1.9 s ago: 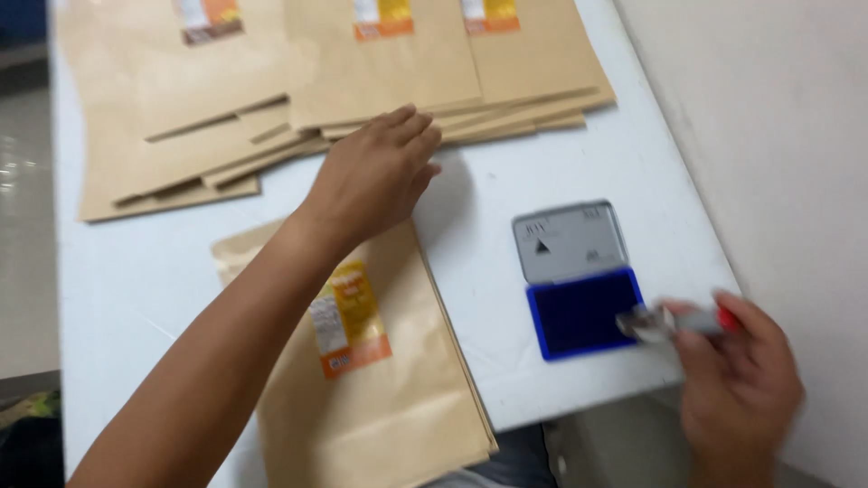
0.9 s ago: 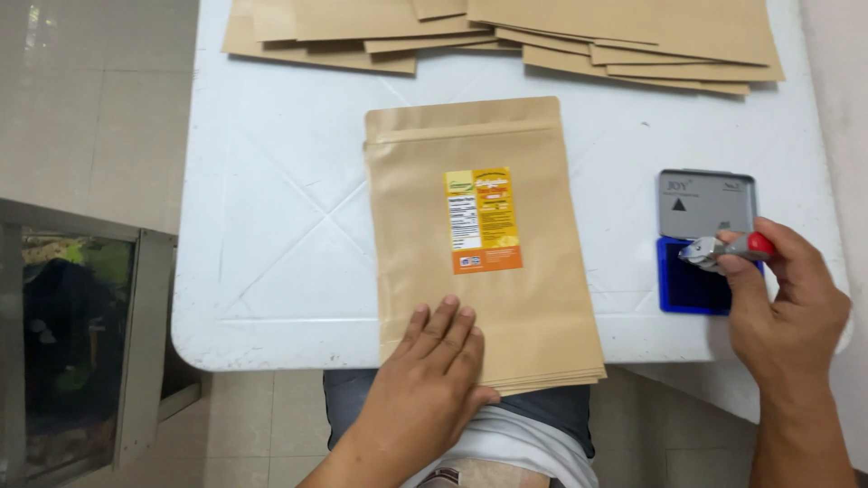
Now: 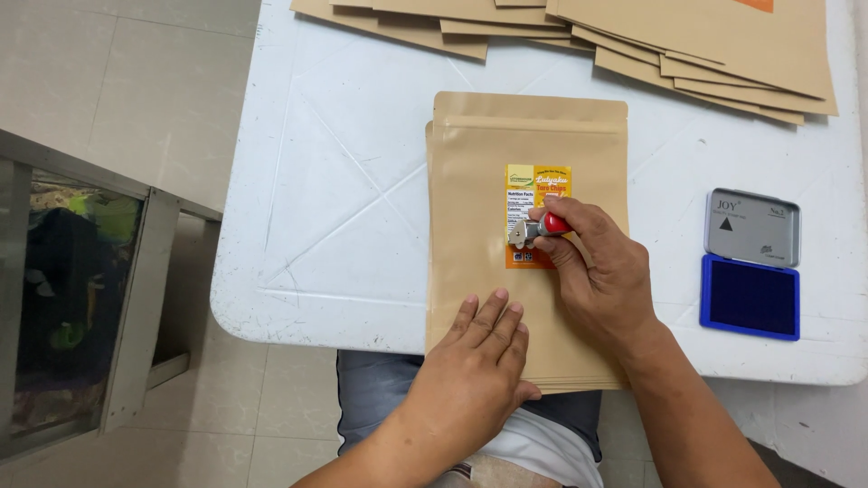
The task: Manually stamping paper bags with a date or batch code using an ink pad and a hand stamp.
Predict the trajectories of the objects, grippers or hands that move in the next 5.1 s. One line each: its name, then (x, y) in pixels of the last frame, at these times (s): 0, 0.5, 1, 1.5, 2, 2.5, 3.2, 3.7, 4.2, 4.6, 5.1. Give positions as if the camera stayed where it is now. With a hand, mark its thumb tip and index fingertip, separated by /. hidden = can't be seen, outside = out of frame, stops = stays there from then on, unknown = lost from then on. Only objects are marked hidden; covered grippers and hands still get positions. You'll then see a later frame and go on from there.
hand stamp with red and gray handle: (537, 229) (535, 229) (530, 230) (669, 260) (681, 376) (680, 376) (741, 369) (759, 385) (804, 338) (848, 287) (817, 280)
kraft pouch with yellow-orange label: (532, 239) (532, 239) (532, 239) (532, 239) (532, 239) (526, 237) (598, 182) outside (731, 23) stops
left hand: (541, 391)/(524, 329) (542, 392)/(525, 330) (540, 391)/(523, 327) (541, 397)/(523, 322) (569, 389)/(553, 324) (564, 383)/(552, 320) (493, 318)/(524, 262) outside (736, 131)/(738, 116) (498, 257)/(513, 217) (540, 383)/(532, 334)
right hand: (547, 238)/(550, 204) (540, 237)/(543, 206) (538, 237)/(542, 208) (684, 264)/(702, 221) (703, 381)/(696, 334) (706, 383)/(695, 336) (769, 372)/(753, 319) (760, 348)/(715, 358) (808, 353)/(849, 327) (843, 295)/outside (824, 285)/(855, 260)

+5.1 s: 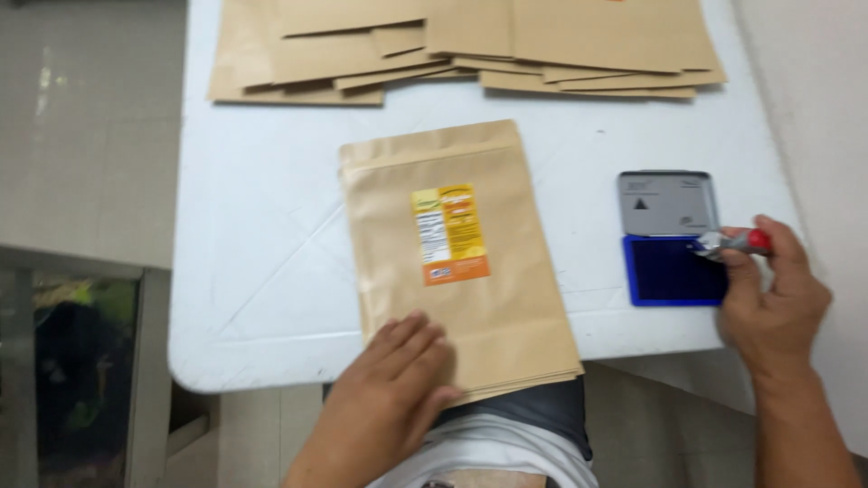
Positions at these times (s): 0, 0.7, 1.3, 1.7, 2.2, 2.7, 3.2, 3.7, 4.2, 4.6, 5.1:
hand stamp with red and gray handle: (730, 244) (440, 246) (429, 251) (426, 254) (497, 231) (614, 364) (634, 356) (631, 363) (625, 369) (621, 398) (694, 370)
kraft pouch with yellow-orange label: (456, 258) (456, 258) (456, 258) (456, 258) (456, 258) (456, 258) (456, 258) (452, 260) (447, 258) (449, 256) (306, 131)
left hand: (458, 391)/(447, 346) (471, 403)/(452, 354) (471, 404)/(452, 355) (477, 400)/(455, 351) (475, 398)/(455, 345) (495, 395)/(472, 341) (502, 394)/(474, 337) (529, 391)/(500, 330) (529, 381)/(499, 326) (539, 384)/(502, 325) (283, 219)/(286, 171)
right hand: (737, 248)/(757, 219) (452, 252)/(442, 218) (442, 255)/(428, 225) (439, 257)/(428, 228) (506, 240)/(519, 199) (631, 366)/(625, 322) (655, 356)/(640, 315) (648, 362)/(633, 320) (647, 375)/(636, 332) (644, 411)/(642, 355) (719, 371)/(709, 318)

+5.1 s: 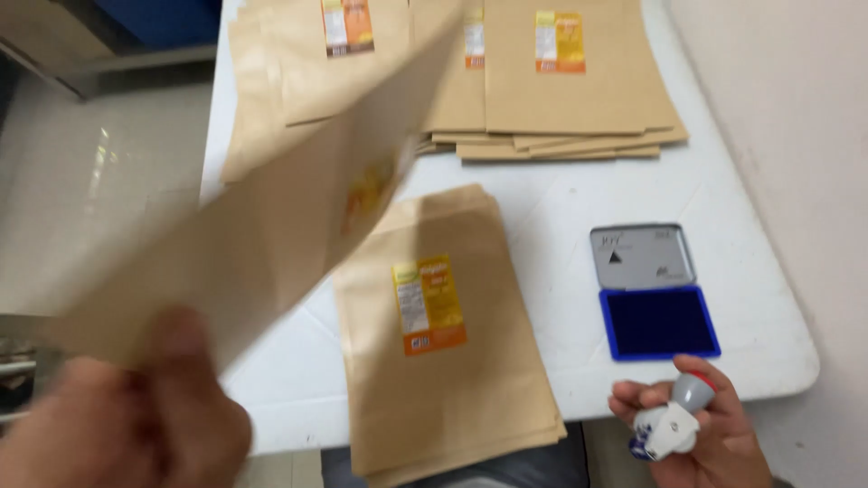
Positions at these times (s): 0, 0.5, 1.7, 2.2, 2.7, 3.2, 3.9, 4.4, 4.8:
hand stamp with red and gray handle: (673, 418) hidden (648, 289) (655, 318) (492, 324) (408, 312) (406, 315) (409, 314) (579, 372)
kraft pouch with yellow-orange label: (285, 217) (492, 15) (479, 124) stops
left hand: (258, 296)/(259, 257) (501, 68)/(511, 51) (445, 453)/(424, 396) (449, 458)/(428, 404) (454, 455)/(431, 405) (456, 457)/(433, 406) (456, 458)/(433, 406) (470, 445)/(446, 390) (471, 444)/(448, 391)
right hand: (695, 418)/(683, 364) (774, 364)/(742, 351) (651, 298)/(661, 266) (663, 321)/(678, 290) (502, 330)/(504, 295) (423, 316)/(405, 291) (420, 318)/(404, 296) (420, 317)/(407, 294) (588, 371)/(586, 327)

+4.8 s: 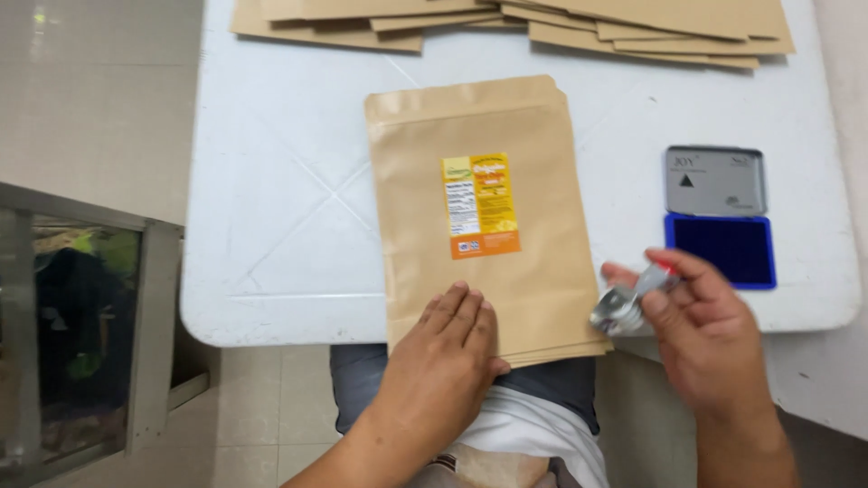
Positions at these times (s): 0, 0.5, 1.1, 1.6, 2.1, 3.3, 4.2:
hand stamp with red and gray handle: (632, 300) (642, 342) (678, 335) (685, 345) (746, 341) (738, 237) (466, 196)
kraft pouch with yellow-orange label: (480, 221) (480, 221) (477, 219) outside outside (653, 8) (653, 8)
left hand: (507, 362)/(488, 308) (524, 354)/(503, 302) (529, 355)/(508, 306) (364, 50)/outside outside (490, 362)/(473, 313) (484, 368)/(465, 322)
right hand: (646, 299)/(647, 255) (664, 344)/(657, 301) (705, 333)/(681, 289) (717, 341)/(693, 302) (765, 314)/(711, 319) (743, 241)/(770, 211) (479, 204)/(472, 169)

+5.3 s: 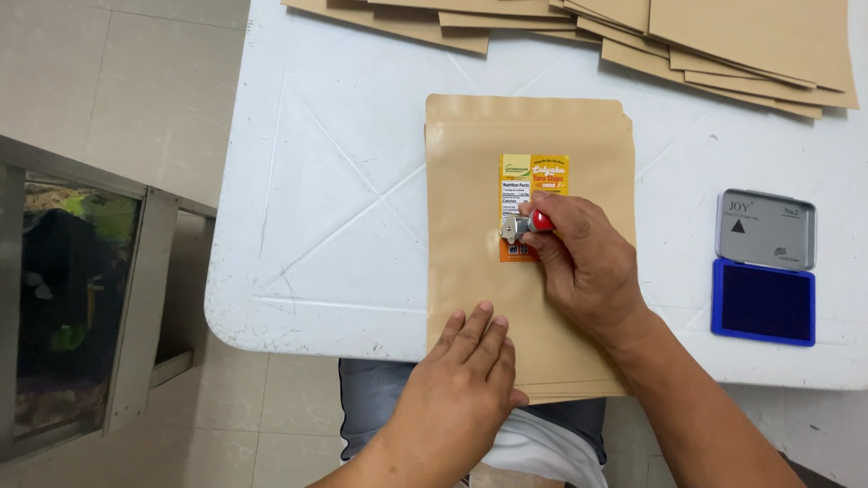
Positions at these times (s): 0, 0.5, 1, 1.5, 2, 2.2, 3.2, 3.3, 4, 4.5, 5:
hand stamp with red and gray handle: (526, 225) (529, 221) (682, 355) (723, 374) (727, 367) (727, 374) (728, 445) (727, 442) (694, 408) (746, 415) (754, 413)
left hand: (530, 394)/(508, 343) (524, 386)/(511, 331) (554, 392)/(539, 331) (566, 390)/(545, 320) (568, 393)/(550, 329) (573, 389)/(557, 324) (582, 386)/(551, 327) (581, 386)/(550, 329) (573, 384)/(548, 325) (593, 397)/(555, 327) (592, 394)/(547, 352)
right hand: (535, 232)/(538, 200) (537, 231)/(542, 197) (704, 355)/(702, 312) (748, 377)/(729, 326) (767, 377)/(734, 321) (764, 384)/(732, 327) (754, 458)/(752, 403) (752, 454)/(753, 399) (712, 422)/(715, 372) (778, 431)/(764, 366) (792, 426)/(774, 360)

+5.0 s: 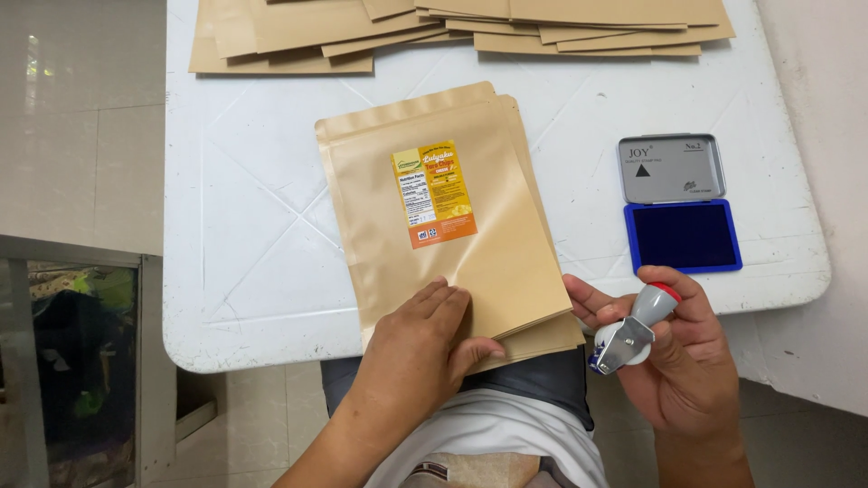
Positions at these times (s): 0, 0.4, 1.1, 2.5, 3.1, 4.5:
hand stamp with red and gray handle: (633, 329) (634, 328) (703, 324) (733, 200) (680, 182) (429, 222)
kraft pouch with yellow-orange label: (438, 218) (433, 214) outside outside stops
left hand: (506, 346)/(462, 317) (486, 325)/(466, 319) outside (462, 372)/(439, 311) (468, 366)/(447, 314) (485, 361)/(462, 316)
right hand: (661, 332)/(646, 277) (660, 334)/(646, 280) (709, 309)/(668, 300) (739, 202)/(763, 173) (675, 195)/(706, 156) (441, 228)/(429, 198)

